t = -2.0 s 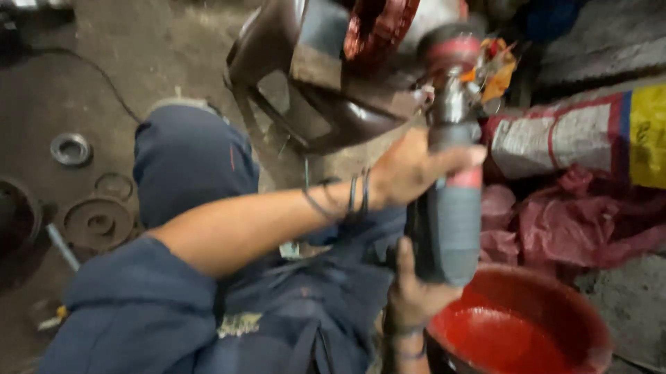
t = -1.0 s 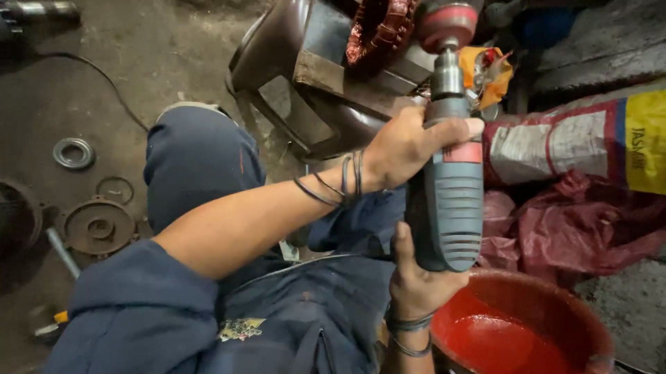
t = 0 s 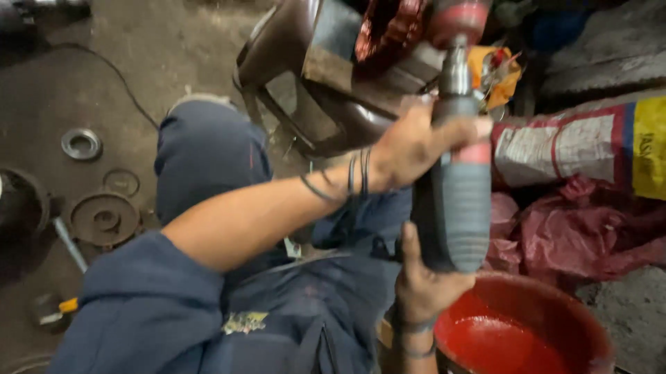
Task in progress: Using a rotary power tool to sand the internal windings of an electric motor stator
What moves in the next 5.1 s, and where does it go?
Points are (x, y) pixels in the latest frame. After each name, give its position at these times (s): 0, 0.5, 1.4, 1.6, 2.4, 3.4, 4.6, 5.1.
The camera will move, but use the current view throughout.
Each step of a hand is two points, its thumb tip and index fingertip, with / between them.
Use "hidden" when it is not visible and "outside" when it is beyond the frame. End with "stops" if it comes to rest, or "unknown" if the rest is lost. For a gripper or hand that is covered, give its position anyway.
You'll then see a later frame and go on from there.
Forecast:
grey power drill with red wire cup brush: (462, 152) (470, 145) (468, 131) (453, 175) (389, 88) (399, 109) (443, 148) (441, 154)
left hand: (479, 131)/(469, 143) (481, 128)/(465, 149) (486, 112)/(472, 130) (471, 158)/(470, 160) (389, 52)/(413, 60) (422, 63)/(427, 77) (449, 128)/(445, 137) (447, 136)/(443, 143)
right hand: (410, 226)/(435, 221) (419, 221)/(440, 218) (416, 204)/(437, 203) (403, 239)/(437, 229) (543, 66)/(510, 61) (440, 173)/(423, 162) (407, 232)/(432, 221) (403, 235)/(432, 221)

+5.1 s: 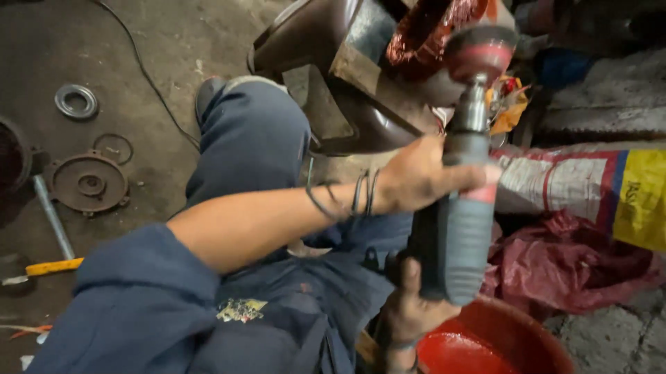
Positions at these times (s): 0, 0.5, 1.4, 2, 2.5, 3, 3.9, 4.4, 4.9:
grey power drill with red wire cup brush: (468, 191) (478, 180) (475, 175) (487, 177) (479, 170) (462, 176) (464, 167) (495, 155) (495, 150)
left hand: (488, 180)/(473, 182) (494, 167)/(487, 170) (491, 161)/(482, 164) (507, 163)/(495, 169) (498, 154)/(491, 156) (479, 160)/(478, 158) (475, 153)/(470, 153) (515, 134)/(502, 150) (503, 132)/(500, 154)
right hand: (415, 264)/(443, 252) (430, 249)/(435, 244) (419, 243)/(429, 239) (428, 243)/(441, 241) (415, 233)/(427, 233) (393, 233)/(425, 231) (398, 237)/(430, 231) (430, 229)/(460, 218) (432, 225)/(475, 216)

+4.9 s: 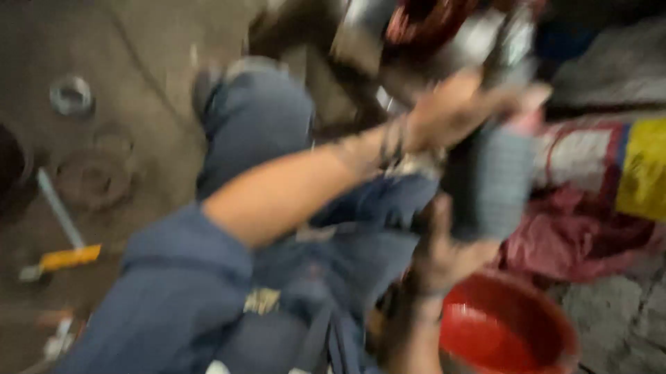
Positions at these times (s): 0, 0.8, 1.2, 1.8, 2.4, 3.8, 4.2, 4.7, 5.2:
grey power drill with red wire cup brush: (506, 123) (495, 147) (519, 138) (503, 136) (496, 146) (421, 78) (421, 44) (429, 48) (454, 96)
motor stator with red copper windings: (445, 21) (445, 21) (445, 21) (445, 21) (445, 21) (445, 21) (463, 38) (481, 38) (544, 18)
left hand: (516, 102)/(511, 126) (510, 128)/(499, 144) (542, 120)/(525, 139) (523, 116)/(491, 133) (519, 129)/(500, 141) (437, 20)/(462, 47) outside/(451, 15) outside/(458, 23) (494, 51)/(514, 68)
right hand: (441, 201)/(484, 191) (433, 219)/(460, 216) (452, 212)/(470, 212) (437, 213)/(470, 199) (431, 215)/(451, 215) (397, 195)/(412, 141) (530, 29)/(507, 27) (533, 50)/(491, 69) (378, 198)/(441, 163)

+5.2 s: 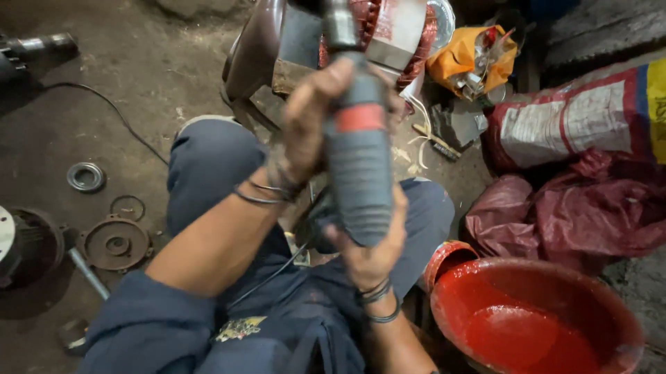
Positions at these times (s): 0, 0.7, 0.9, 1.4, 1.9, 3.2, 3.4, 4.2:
grey power drill with red wire cup brush: (357, 118) (299, 22) (299, 30) (340, 75) (410, 179) (408, 175) (430, 172) (402, 179)
motor stator with red copper windings: (387, 33) (400, 46) (412, 42) (383, 41) stops
left hand: (343, 80)/(388, 84) outside/(315, 13) outside/(305, 9) (320, 23)/(371, 47) (420, 168)/(431, 163) (417, 164)/(411, 168) (454, 159)/(440, 166) (426, 161)/(412, 173)
right hand: (328, 227)/(386, 179) (436, 23)/(423, 42) (484, 13)/(439, 35) (440, 110)/(472, 68) (353, 252)/(396, 235) (366, 241)/(384, 236) (366, 218)/(398, 241) (358, 233)/(381, 244)

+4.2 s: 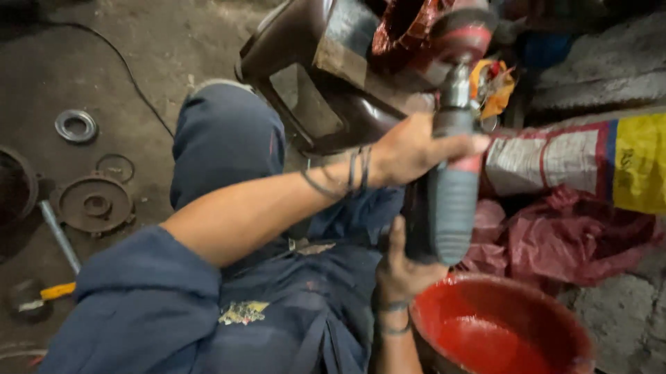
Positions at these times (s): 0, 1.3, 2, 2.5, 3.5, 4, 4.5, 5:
grey power drill with red wire cup brush: (456, 162) (428, 170) (415, 166) (404, 166) (399, 170) (406, 164) (405, 165) (400, 162)
left hand: (494, 144)/(465, 158) (462, 163)/(439, 165) (446, 159)/(429, 152) (442, 162)/(433, 151) (439, 169)/(431, 158) (438, 158)/(436, 146) (437, 158)/(433, 148) (451, 156)/(426, 141)
right hand: (398, 210)/(417, 224) (367, 217)/(403, 214) (364, 210)/(413, 208) (344, 214)/(401, 204) (351, 215)/(404, 205) (358, 210)/(415, 198) (359, 215)/(414, 199) (352, 216)/(411, 199)

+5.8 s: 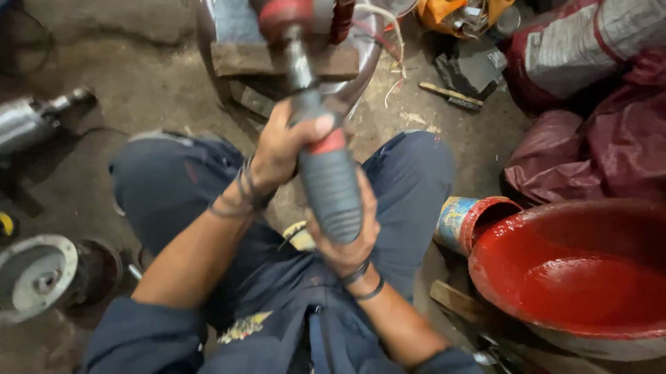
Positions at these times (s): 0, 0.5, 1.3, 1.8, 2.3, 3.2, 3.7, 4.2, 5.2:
grey power drill with red wire cup brush: (323, 142) (351, 141) (341, 97) (348, 89) (329, 96) (338, 98) (346, 84) (336, 83) (322, 79)
left hand: (347, 124)/(341, 105) (353, 124)/(352, 124) (318, 73)/(343, 83) (307, 67)/(358, 76) (285, 69)/(319, 93) (279, 81)/(326, 94) (315, 56)/(358, 73) (299, 60)/(351, 64) (274, 55)/(335, 66)
right hand: (303, 210)/(359, 169) (326, 204)/(361, 193) (328, 192)/(364, 169) (338, 183)/(359, 176) (331, 190)/(357, 174) (340, 202)/(367, 186) (338, 186)/(367, 158) (331, 183)/(351, 180) (324, 187)/(357, 160)

